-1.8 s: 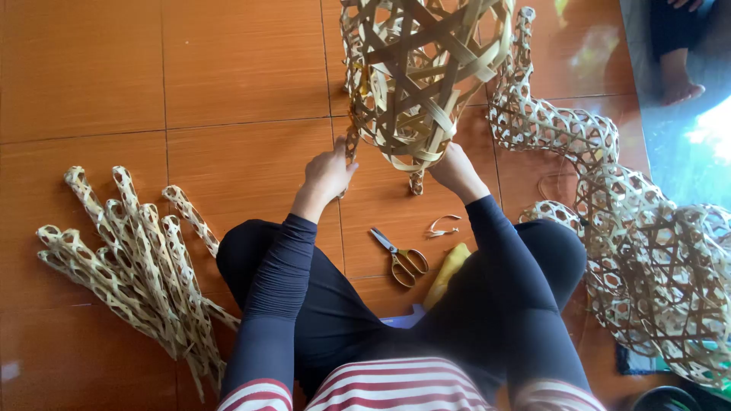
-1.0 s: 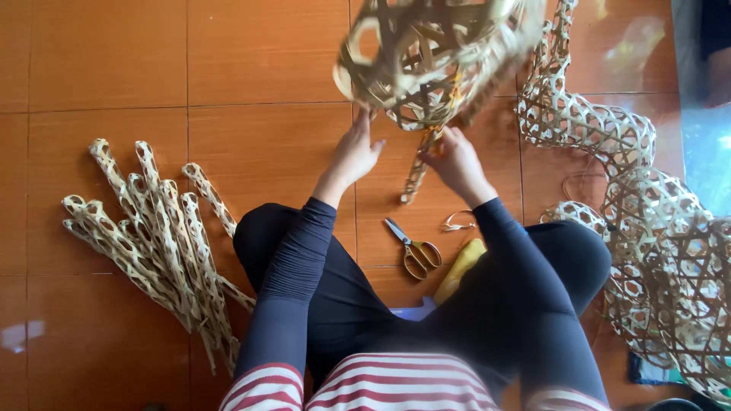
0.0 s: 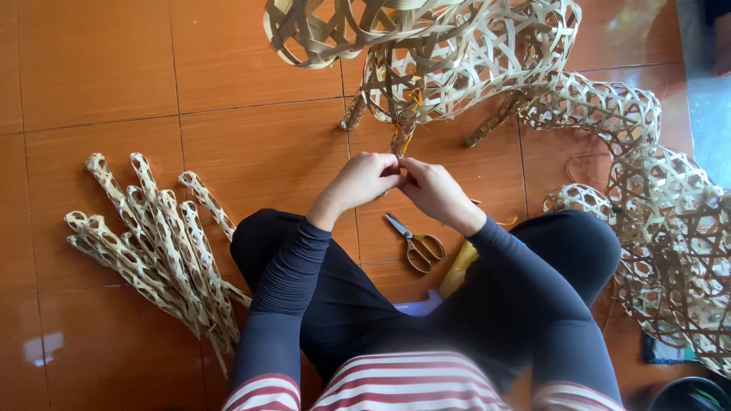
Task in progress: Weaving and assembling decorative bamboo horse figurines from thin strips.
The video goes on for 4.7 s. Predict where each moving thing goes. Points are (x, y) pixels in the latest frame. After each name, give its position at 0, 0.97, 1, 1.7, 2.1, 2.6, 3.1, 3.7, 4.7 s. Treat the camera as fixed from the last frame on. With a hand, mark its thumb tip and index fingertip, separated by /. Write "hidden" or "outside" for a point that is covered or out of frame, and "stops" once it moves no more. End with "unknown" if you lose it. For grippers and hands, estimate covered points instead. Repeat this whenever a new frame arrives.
orange ribbon strip: (503, 221) hidden hidden (445, 211) (406, 151) (474, 188) (459, 103) (433, 98) (538, 153)
left hand: (402, 179)/(396, 178) (410, 85)/(423, 80) (411, 84)/(422, 81) (439, 192)/(434, 183) (420, 153)/(426, 150) (409, 104)/(410, 69) (417, 89)/(425, 78) (404, 86)/(402, 75) (269, 96)/(246, 66)
right hand: (398, 184)/(397, 172) (410, 169)/(407, 164) (410, 169)/(407, 165) (435, 169)/(419, 158) (418, 160)/(416, 149) (466, 127)/(471, 125) (467, 113)/(474, 116) (446, 116)/(452, 116) (613, 103)/(627, 92)

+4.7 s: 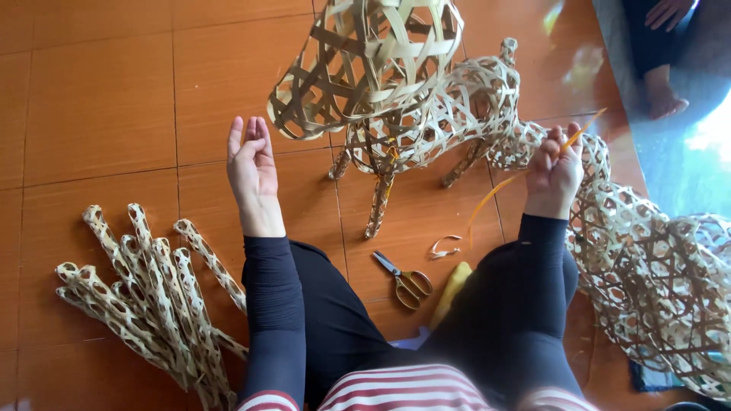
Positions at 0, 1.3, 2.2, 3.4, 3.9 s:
orange ribbon strip: (508, 180) (496, 182) (497, 184) (440, 148) (435, 150)
left hand: (260, 142)/(239, 117) (257, 148)/(238, 124) (285, 129)/(278, 123) (386, 146)/(384, 120) (384, 147)/(384, 125)
right hand: (565, 135)/(576, 125) (552, 130)/(539, 122) (502, 131)/(502, 130) (442, 155)/(445, 150) (442, 153)/(447, 153)

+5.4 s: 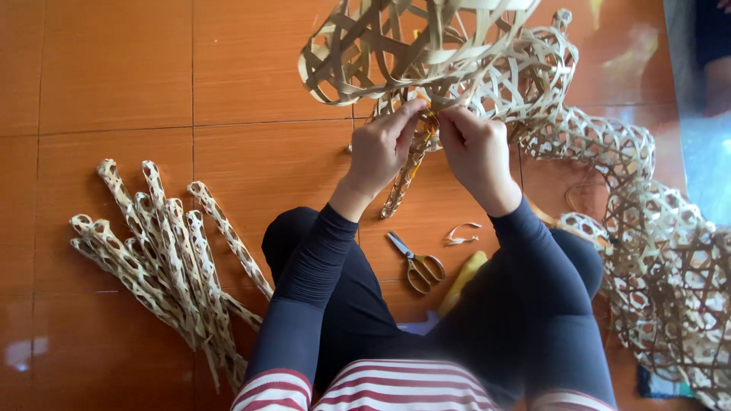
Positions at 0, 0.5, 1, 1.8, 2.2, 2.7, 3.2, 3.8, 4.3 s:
woven bamboo horse figurine: (455, 74) (450, 75) (441, 76) (438, 75) (451, 76) (440, 83) stops
orange ribbon strip: (535, 209) (433, 114) (423, 113) (429, 122) (526, 195) (528, 216) (429, 218) (421, 227) (413, 191)
left hand: (415, 116)/(423, 98) (414, 116)/(420, 99) (405, 128)/(407, 115) (408, 125)/(403, 129) (422, 153)/(417, 149) (421, 148)/(417, 139) (410, 157)/(408, 148) (413, 158)/(403, 158) (412, 149)/(411, 149)
right hand: (444, 118)/(442, 115) (433, 123)/(429, 119) (429, 121)/(423, 117) (430, 130)/(426, 116) (444, 127)/(443, 121) (425, 168)/(431, 165) (428, 168)/(408, 138) (425, 166)/(418, 157) (418, 155)/(412, 131)

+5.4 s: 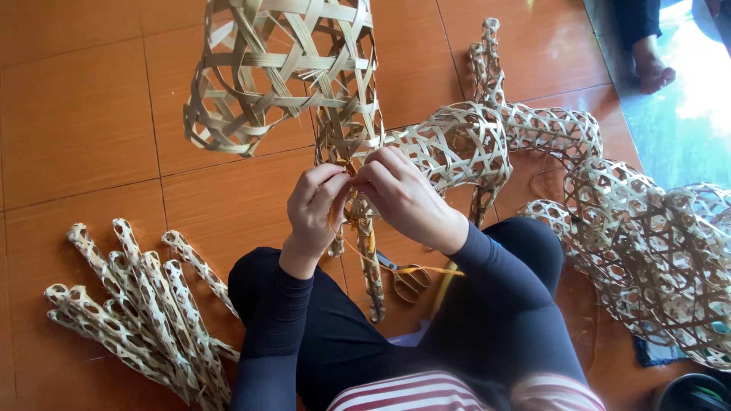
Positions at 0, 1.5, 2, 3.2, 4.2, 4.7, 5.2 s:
woven bamboo horse figurine: (371, 137) (377, 141) (391, 129) (403, 138) (402, 129) (402, 136) (399, 140)
orange ribbon strip: (405, 268) (348, 255) (311, 298) (474, 216) (377, 141) (480, 194) (483, 171)
left hand: (352, 179)/(348, 173) (366, 203)/(369, 206) (365, 188)/(371, 187) (376, 173)/(377, 164) (369, 158)/(348, 142) (373, 163)/(370, 153) (357, 173)/(328, 162)
right hand: (360, 192)/(361, 182) (387, 164)/(395, 164) (391, 174)/(398, 180) (388, 181)/(380, 140) (382, 164)/(379, 158) (390, 156)/(383, 150) (397, 121)/(413, 136)

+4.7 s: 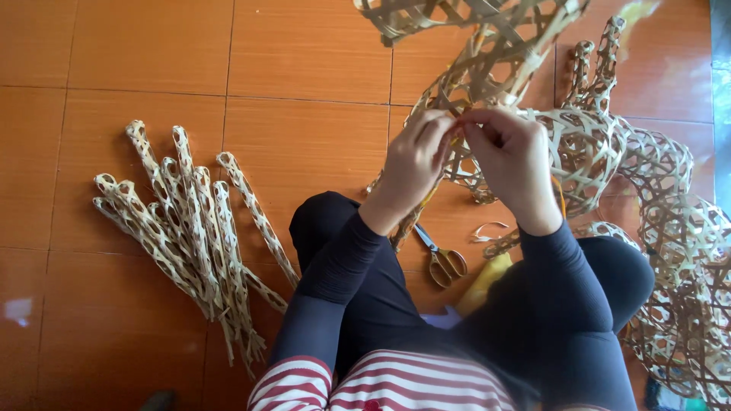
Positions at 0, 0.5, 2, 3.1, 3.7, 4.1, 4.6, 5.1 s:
woven bamboo horse figurine: (497, 108) (488, 113) (480, 49) (480, 49) (480, 49) (480, 49) (480, 49) (466, 78)
orange ribbon strip: (557, 192) (567, 169) (402, 208) (386, 223) (380, 194) (365, 216) (364, 175) (352, 239)
yellow-handled scissors: (439, 256) (439, 256) (424, 247) (453, 204) (444, 157) (436, 152) (430, 259) (430, 259)
left hand: (450, 132)/(451, 121) (428, 140)/(400, 121) (386, 109)/(384, 114) (403, 113)/(412, 102) (404, 109)/(403, 106) (401, 107)/(399, 105) (358, 89)/(369, 90) (365, 115)/(377, 108)
right hand: (472, 129)/(466, 121) (490, 92)/(502, 113) (430, 250)/(431, 254) (444, 193)/(444, 198) (445, 180)/(423, 147) (419, 168)/(431, 151) (412, 181)/(435, 160) (458, 153)/(457, 128)

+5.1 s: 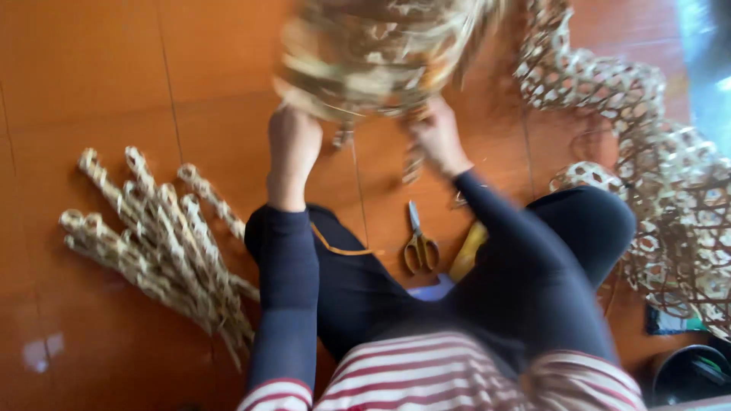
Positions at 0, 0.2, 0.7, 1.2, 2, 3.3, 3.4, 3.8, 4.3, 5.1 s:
woven bamboo horse figurine: (388, 51) (464, 68) (444, 103) (436, 111) (436, 114) (429, 113) (421, 118) (336, 101) (320, 79) (320, 79)
orange ribbon strip: (320, 237) (330, 250) (345, 249) (351, 242) (358, 203) (380, 170) (391, 179) (417, 171) (405, 155) (383, 129)
left hand: (305, 109)/(316, 100) (351, 127)/(344, 111) (378, 128)/(364, 119) (369, 121)/(357, 108) (362, 113)/(366, 106) (366, 114)/(364, 100) (372, 117)/(369, 98) (401, 119)/(391, 117) (395, 125)/(387, 119) (366, 97)/(372, 103)
right hand: (415, 128)/(409, 104) (447, 121)/(454, 93) (443, 101)/(443, 85) (449, 108)/(446, 101) (450, 108)/(445, 102) (432, 133)/(426, 114) (433, 142)/(429, 118) (402, 150)/(393, 124) (389, 151)/(388, 148) (396, 142)/(398, 144)

